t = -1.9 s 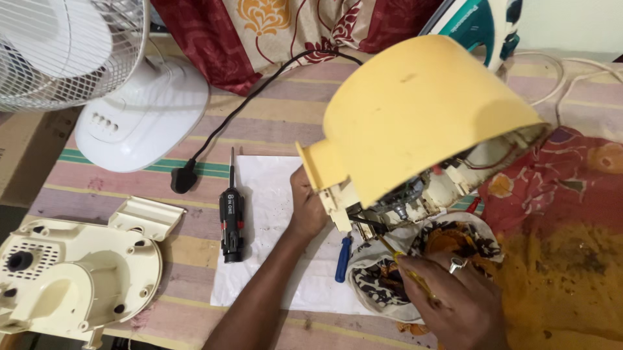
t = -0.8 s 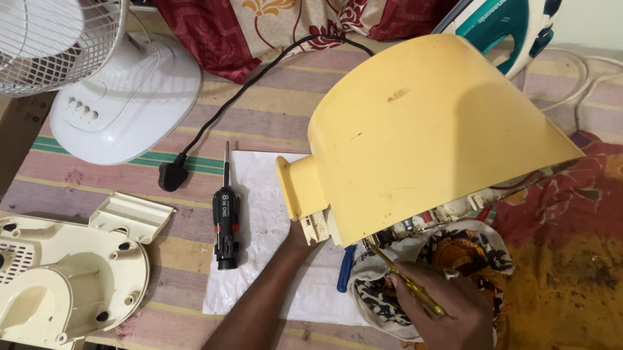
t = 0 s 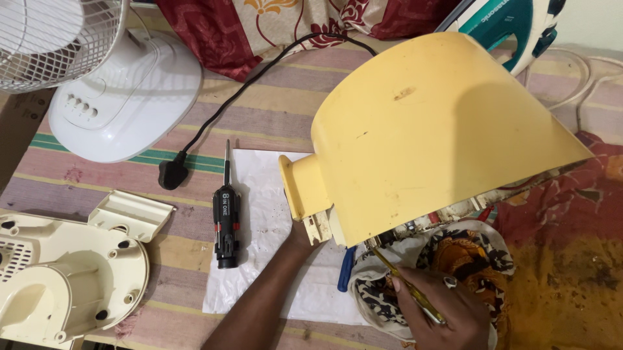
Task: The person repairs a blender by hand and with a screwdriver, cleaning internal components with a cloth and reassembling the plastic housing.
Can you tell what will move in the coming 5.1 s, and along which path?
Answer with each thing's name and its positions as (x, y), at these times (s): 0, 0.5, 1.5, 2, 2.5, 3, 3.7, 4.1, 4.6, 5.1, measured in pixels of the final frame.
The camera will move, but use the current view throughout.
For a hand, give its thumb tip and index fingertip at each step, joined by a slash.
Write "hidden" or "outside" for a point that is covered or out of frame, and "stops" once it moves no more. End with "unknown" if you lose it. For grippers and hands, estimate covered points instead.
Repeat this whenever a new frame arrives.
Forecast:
yellow blender motor housing: (433, 139) (430, 139) (444, 137) (446, 136) (449, 133) (448, 133) (457, 130) (452, 135) (465, 130) (460, 134)
yellow tester screwdriver: (409, 287) (405, 278) (405, 286) (406, 285) (405, 283) (402, 281) (403, 279) (401, 283) (382, 280) (322, 306)
blue-handled screwdriver: (347, 264) (347, 264) (347, 264) (347, 264) (347, 264) (347, 264) (347, 264) (347, 264) (347, 264) (347, 278)
left hand: (298, 196)/(332, 166) (307, 189)/(334, 167) (347, 190)/(342, 176) (343, 188)/(343, 176) (339, 182)/(347, 183) (333, 182)/(348, 182) (336, 177)/(347, 185) (337, 183)/(349, 183) (343, 181)/(354, 170) (353, 180)/(360, 158)
right hand: (402, 285)/(402, 267) (397, 275)/(398, 256) (403, 287)/(400, 268) (401, 287)/(401, 268) (400, 287)/(401, 267) (395, 283)/(397, 263) (399, 282)/(401, 266) (390, 282)/(385, 259) (381, 299)/(365, 280) (361, 296)/(345, 281)

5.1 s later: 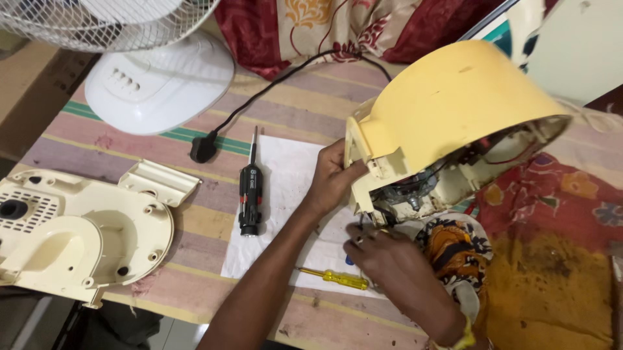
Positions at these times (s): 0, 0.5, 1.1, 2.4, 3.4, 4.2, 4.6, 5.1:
blue-handled screwdriver: (352, 253) (418, 265) (400, 232) (381, 219) (381, 220) (373, 228) (378, 219) (354, 229)
right hand: (369, 260)/(356, 248) (423, 283)/(418, 256) (420, 250)/(406, 226) (403, 238)/(385, 216) (404, 243)/(386, 220) (392, 242)/(377, 226) (392, 231)/(384, 216) (366, 242)/(359, 226)

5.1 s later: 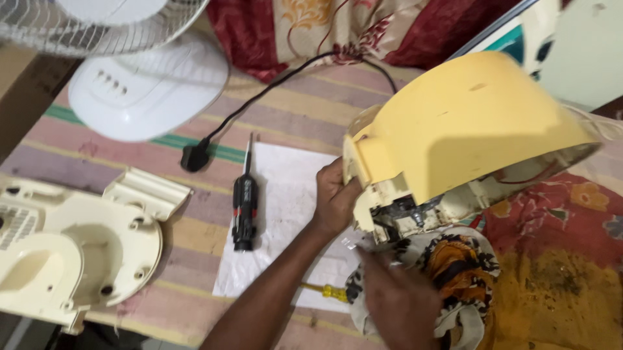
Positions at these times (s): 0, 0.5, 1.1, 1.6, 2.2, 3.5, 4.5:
blue-handled screwdriver: (355, 247) (380, 234) (379, 227) (376, 230) (373, 234) stops
left hand: (365, 175)/(373, 167) (370, 174)/(378, 164) (372, 175)/(379, 165) (369, 172)/(377, 165) (370, 172)/(379, 163) (375, 170)/(384, 155) (375, 171)/(381, 159)
right hand: (369, 263)/(361, 246) (399, 251)/(389, 233) (404, 243)/(390, 227) (402, 241)/(379, 229) (399, 246)/(382, 231) (397, 244)/(381, 228) (393, 250)/(379, 233)

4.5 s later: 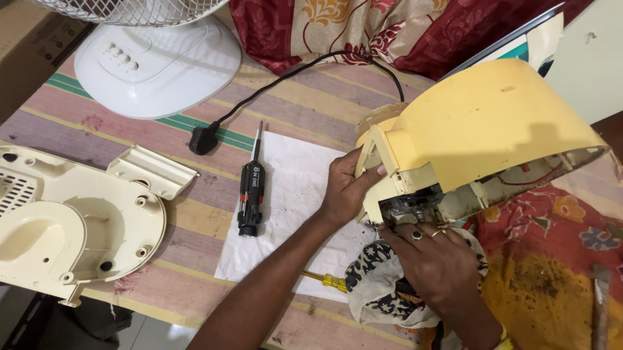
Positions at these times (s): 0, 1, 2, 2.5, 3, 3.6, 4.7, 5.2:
yellow blender motor housing: (480, 144) (478, 146) (443, 151) (451, 151) (453, 151) (452, 149) (455, 153) (457, 152)
left hand: (384, 168)/(390, 156) (383, 167)/(390, 160) (366, 172)/(364, 176) (373, 173)/(373, 178) (372, 170)/(375, 179) (374, 168)/(376, 174) (376, 167)/(382, 166) (371, 169)/(381, 162)

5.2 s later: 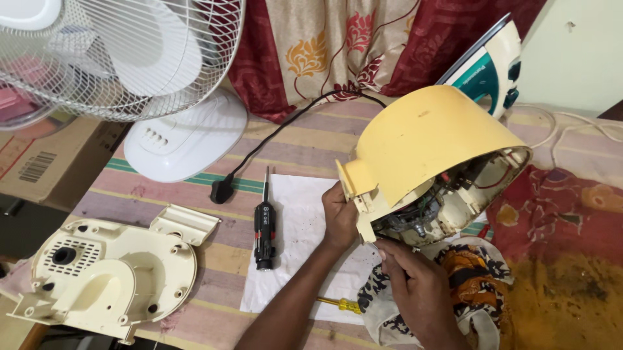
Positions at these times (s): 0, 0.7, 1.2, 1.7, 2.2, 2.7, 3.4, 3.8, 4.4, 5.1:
blue-handled screwdriver: (376, 247) (373, 248) (369, 250) (371, 252) (384, 265) (375, 258) (382, 252) (380, 259) (395, 253) (394, 250)
right hand: (387, 257)/(381, 240) (384, 258)/(377, 242) (384, 271)/(374, 250) (383, 265)/(375, 249) (398, 282)/(389, 254) (386, 276)/(380, 260) (396, 272)/(389, 253) (398, 278)/(388, 258) (410, 268)/(402, 256) (409, 262)/(404, 250)

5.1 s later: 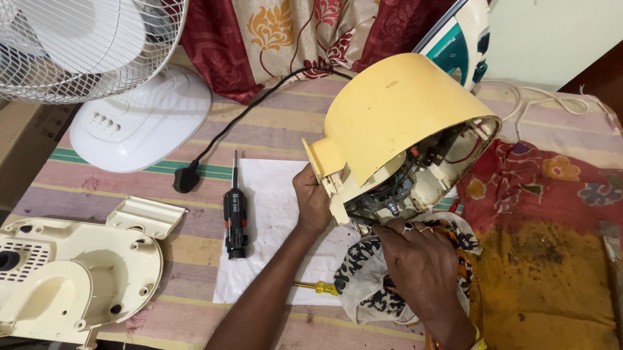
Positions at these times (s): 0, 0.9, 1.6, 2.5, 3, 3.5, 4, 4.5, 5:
blue-handled screwdriver: (370, 227) (375, 224) (375, 223) (375, 223) (375, 224) (373, 224) (378, 240) (372, 236) (368, 233)
left hand: (336, 170)/(343, 165) (338, 172)/(342, 177) (339, 170)/(342, 178) (339, 169)/(343, 176) (338, 170)/(342, 178) (337, 171)/(342, 168) stops
right hand: (385, 238)/(380, 226) (391, 235)/(386, 227) (394, 237)/(383, 222) (398, 238)/(385, 224) (394, 238)/(384, 225) (395, 241)/(383, 226) (395, 252)/(387, 238) (391, 251)/(379, 233) (394, 251)/(374, 234)

